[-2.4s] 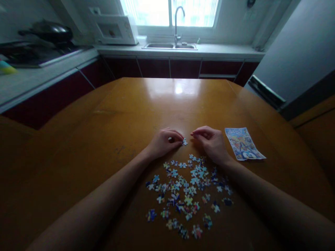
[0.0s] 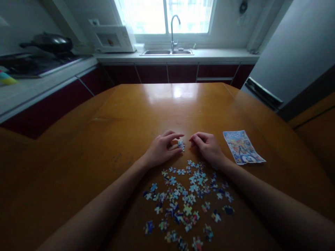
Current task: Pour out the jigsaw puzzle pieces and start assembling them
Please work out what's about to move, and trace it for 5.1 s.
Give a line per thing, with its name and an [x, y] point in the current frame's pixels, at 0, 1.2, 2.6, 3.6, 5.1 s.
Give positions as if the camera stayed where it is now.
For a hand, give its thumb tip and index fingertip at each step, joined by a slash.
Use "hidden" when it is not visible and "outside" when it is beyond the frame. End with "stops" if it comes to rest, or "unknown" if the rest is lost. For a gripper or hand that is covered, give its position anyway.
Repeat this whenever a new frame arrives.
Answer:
left hand: [182, 150]/[185, 138] [183, 151]/[185, 150] stops
right hand: [192, 136]/[190, 143] [199, 130]/[196, 136] [181, 187]/[183, 187] [184, 158]/[181, 160] [188, 148]/[185, 152]

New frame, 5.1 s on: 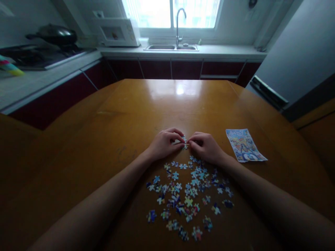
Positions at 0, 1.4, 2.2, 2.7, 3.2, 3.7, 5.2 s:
left hand: [184, 144]/[185, 144] [184, 144]/[185, 144] [185, 145]/[186, 144] [185, 146]/[187, 143] [186, 145]/[187, 144] [183, 141]/[187, 139] [185, 144]/[187, 136]
right hand: [191, 144]/[188, 147] [192, 145]/[187, 150] [192, 145]/[187, 151] [193, 146]/[188, 151] [200, 138]/[194, 140] [203, 134]/[200, 134] [167, 180]/[169, 183]

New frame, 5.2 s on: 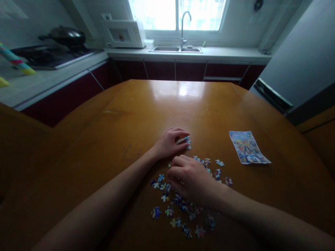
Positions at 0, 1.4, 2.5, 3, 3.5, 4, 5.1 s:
blue patterned puzzle piece: hidden hidden [193, 138] [187, 145] stops
right hand: [171, 178]/[172, 181] [172, 183]/[168, 187] [195, 138]/[191, 136] [189, 146]/[187, 146] [193, 141]/[189, 142] [191, 146]/[188, 149] [195, 142]/[189, 145]

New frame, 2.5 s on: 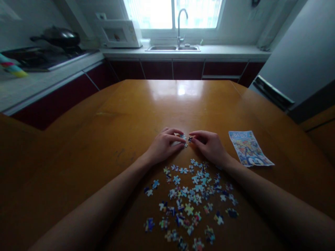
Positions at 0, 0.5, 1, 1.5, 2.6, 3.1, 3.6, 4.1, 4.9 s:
blue patterned puzzle piece: [191, 139] [184, 148] [187, 143] [184, 148] [186, 145] [185, 147] [185, 147] [184, 147] [188, 143]
left hand: [184, 144]/[188, 144] [183, 143]/[186, 142] [182, 142]/[186, 142] [184, 145]/[186, 142] [183, 143]/[185, 142] [184, 145]/[185, 141] [184, 146]/[184, 144] [183, 144]/[184, 144] [185, 146]/[185, 136]
right hand: [192, 140]/[188, 137] [186, 149]/[184, 148] [190, 143]/[186, 144] [189, 148]/[185, 152] [192, 144]/[187, 147] [188, 147]/[185, 151] [189, 149]/[185, 151] [188, 150]/[187, 151] [193, 142]/[188, 142]

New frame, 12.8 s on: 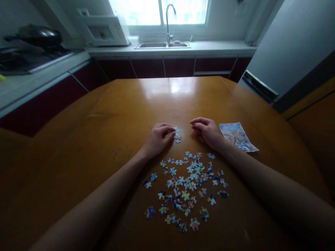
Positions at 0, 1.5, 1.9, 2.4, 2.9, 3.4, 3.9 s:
right hand: [195, 125]/[192, 124] [194, 125]/[192, 124] [189, 131]/[185, 131] [172, 185]/[176, 186] [167, 171]/[173, 173] [183, 133]/[187, 140] [194, 124]/[194, 130]

